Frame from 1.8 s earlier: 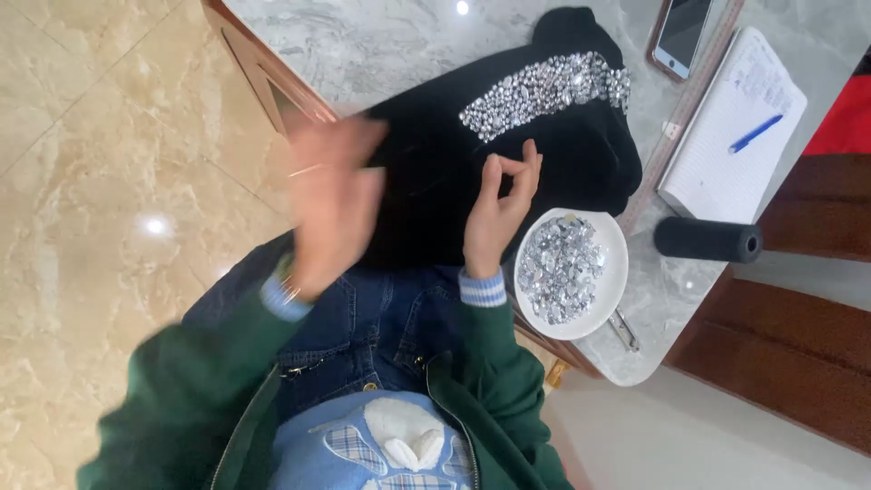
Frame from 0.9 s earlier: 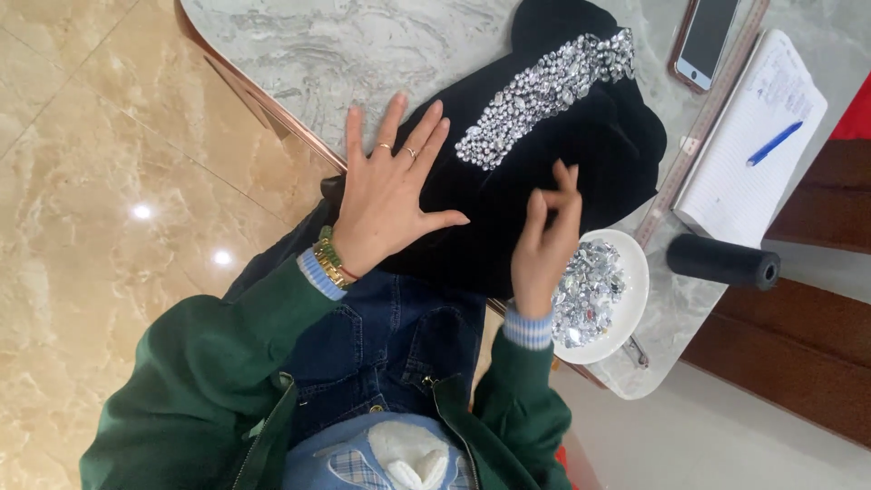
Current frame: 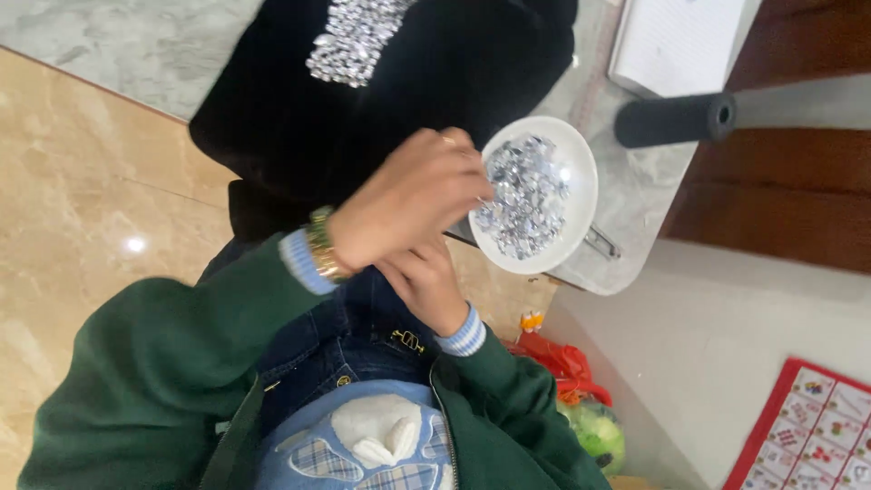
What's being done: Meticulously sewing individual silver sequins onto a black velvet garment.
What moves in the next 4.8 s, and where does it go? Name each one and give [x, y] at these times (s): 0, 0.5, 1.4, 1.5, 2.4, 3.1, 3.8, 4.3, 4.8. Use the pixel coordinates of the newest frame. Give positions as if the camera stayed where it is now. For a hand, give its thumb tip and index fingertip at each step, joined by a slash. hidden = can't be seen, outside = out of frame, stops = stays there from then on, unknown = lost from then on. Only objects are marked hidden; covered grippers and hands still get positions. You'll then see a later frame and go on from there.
left hand: [487, 186]/[500, 189] [517, 230]/[502, 229] [527, 231]/[522, 232] [519, 224]/[519, 223] [280, 71]/[278, 69] [284, 80]/[293, 74] [247, 81]/[251, 72] [252, 82]/[284, 77] [244, 79]/[257, 58]
right hand: [379, 250]/[375, 250] [400, 248]/[395, 254] [386, 247]/[382, 241] [383, 250]/[379, 244] [379, 226]/[371, 221] [380, 226]/[369, 220] [381, 233]/[376, 228] [374, 183]/[371, 179] [309, 51]/[300, 47]

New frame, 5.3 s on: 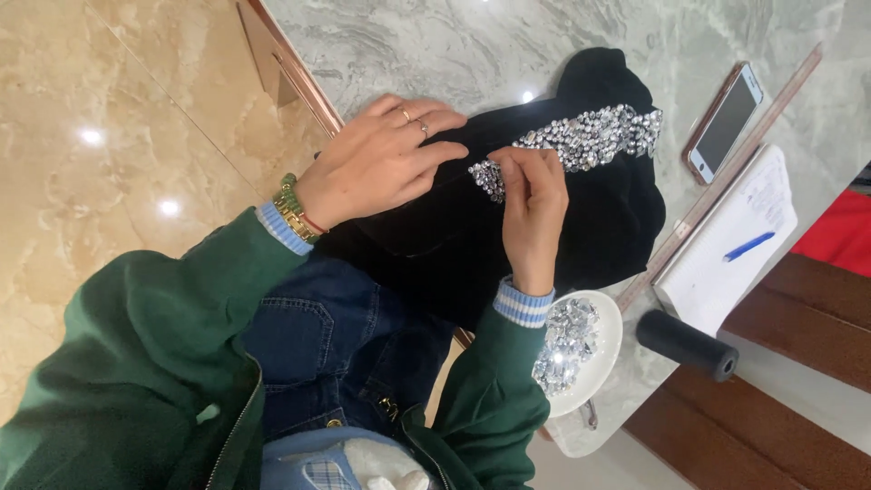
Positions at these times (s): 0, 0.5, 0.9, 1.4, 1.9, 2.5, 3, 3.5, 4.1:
black velvet garment: [517, 191] [517, 191] [517, 191] [510, 196] [520, 212] [526, 216] [525, 204] [511, 210] [503, 215]
sewing needle: [486, 155] [487, 165] hidden hidden hidden hidden [454, 257] [431, 287] [419, 296]
left hand: [440, 156]/[462, 148] [446, 164]/[465, 146] [308, 204]/[289, 200] [299, 196]/[307, 197] [327, 199]/[329, 188] [384, 205]/[357, 182] [433, 224]/[392, 181] [382, 212]/[365, 198] [402, 223]/[386, 200]
right hand: [506, 157]/[491, 156] [512, 166]/[491, 165] [509, 292]/[492, 289] [482, 324]/[480, 316] [479, 332]/[473, 325] [477, 316]/[480, 300] [458, 259]/[457, 246] [433, 284]/[431, 278] [423, 294]/[421, 287]

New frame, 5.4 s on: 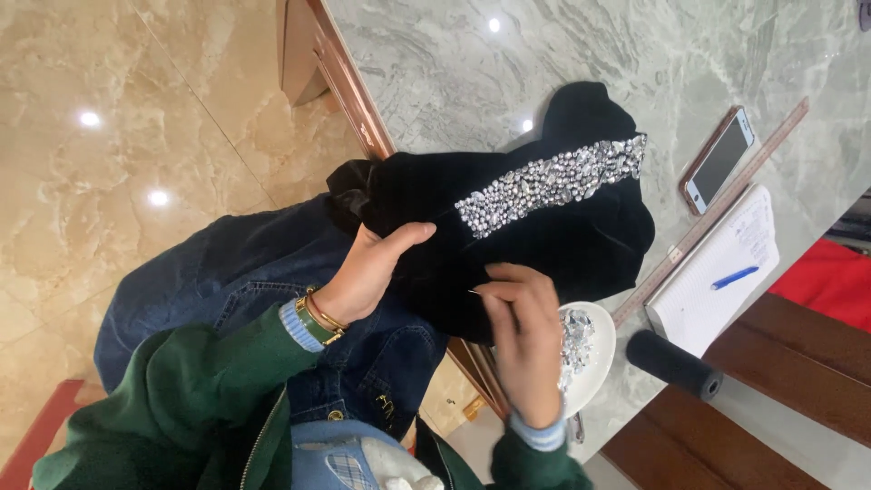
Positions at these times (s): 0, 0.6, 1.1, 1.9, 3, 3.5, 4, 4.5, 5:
sewing needle: [472, 291] [397, 294] [401, 301] [477, 220] [473, 199] [460, 186] [448, 232] [449, 223] [446, 225]
left hand: [430, 227]/[438, 226] [403, 225]/[403, 222] [393, 229]/[402, 232] [442, 220]/[408, 178] [449, 218]/[421, 178] [427, 207]/[407, 196] [452, 227]/[427, 191] [442, 225]/[422, 193] [439, 221]/[420, 187]
right hand: [489, 294]/[480, 294] [406, 291]/[399, 293] [414, 300]/[408, 302] [484, 218]/[484, 211] [479, 206]/[476, 198] [459, 193]/[457, 191] [449, 236]/[459, 226] [452, 231]/[453, 218] [457, 230]/[448, 223]

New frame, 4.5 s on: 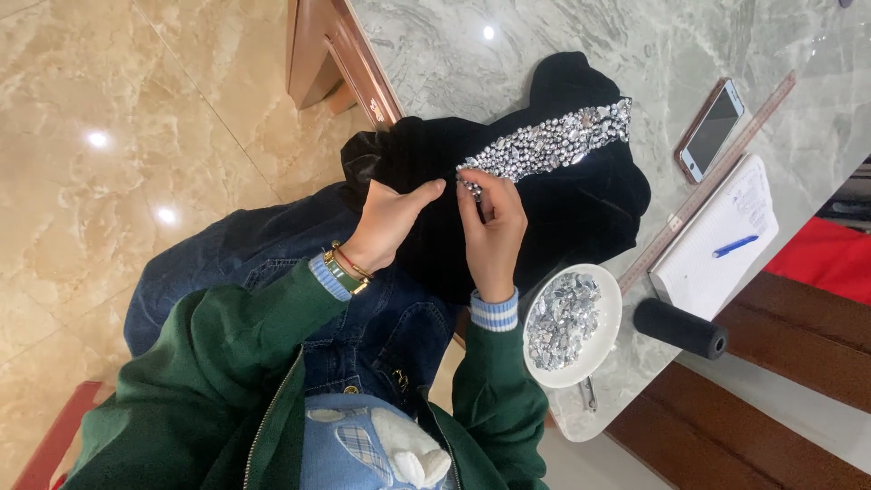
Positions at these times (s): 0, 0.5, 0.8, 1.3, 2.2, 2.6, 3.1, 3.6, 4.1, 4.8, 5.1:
right hand: [461, 185]/[462, 171] [466, 185]/[458, 176] [472, 185]/[467, 170] [477, 194]/[478, 173] [469, 197]/[465, 195] [475, 194]/[473, 191] [475, 188]/[471, 188] [466, 171]/[458, 171] [466, 178]/[461, 175] [464, 197]/[463, 195] [462, 196]/[461, 192]

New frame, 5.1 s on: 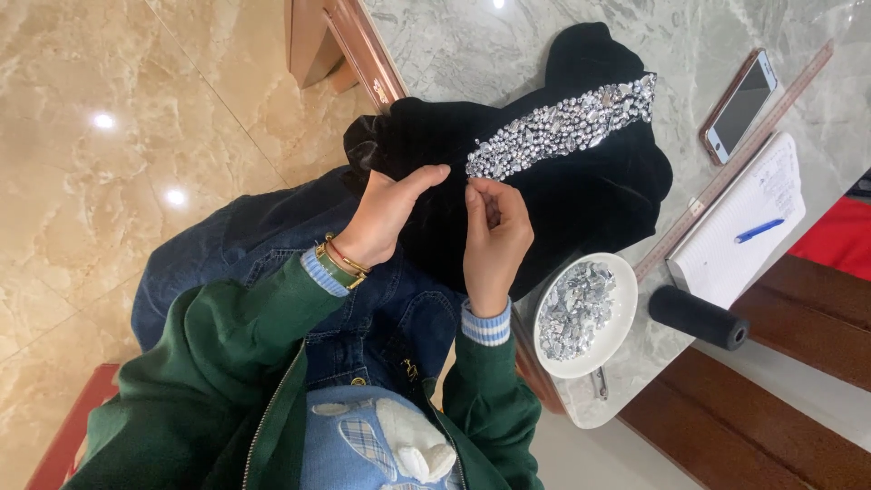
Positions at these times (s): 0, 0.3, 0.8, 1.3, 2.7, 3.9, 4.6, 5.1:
sewing needle: [468, 178] [467, 178] [465, 177] [463, 176] [464, 177] [475, 171] [484, 154] hidden
left hand: [448, 176]/[427, 147] [450, 175]/[426, 144] [452, 176]/[429, 144] [452, 175]/[429, 143] [456, 168]/[428, 151] [462, 169]/[436, 149] [466, 174]/[437, 147] [465, 167]/[445, 156]
right hand: [472, 185]/[472, 180] [470, 187]/[471, 182] [467, 186]/[468, 180] [469, 184]/[467, 178] [464, 184]/[464, 180] [479, 179]/[484, 167] [489, 151]/[492, 161] [559, 217]/[558, 201]

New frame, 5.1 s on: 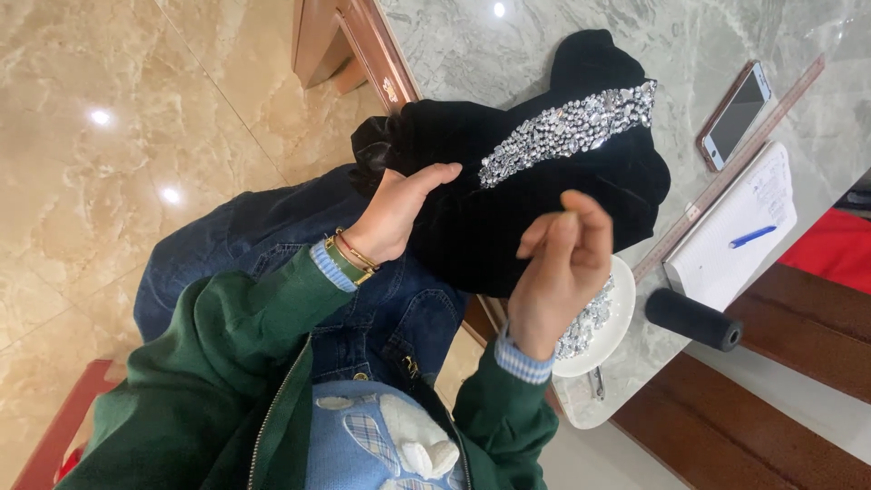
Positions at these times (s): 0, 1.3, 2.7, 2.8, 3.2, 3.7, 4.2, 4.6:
left hand: [477, 165]/[454, 155] [452, 170]/[462, 168] [477, 172]/[450, 140] [470, 176]/[446, 146] [468, 166]/[455, 143] [460, 167]/[455, 153] [454, 176]/[458, 170] [455, 174]/[458, 170]
right hand: [568, 214]/[567, 199] [435, 322]/[430, 320] [421, 314]/[416, 314] [425, 318]/[420, 320] [434, 320]/[429, 321] [456, 335]/[453, 331] [595, 384]/[593, 380] [458, 317]/[463, 316]

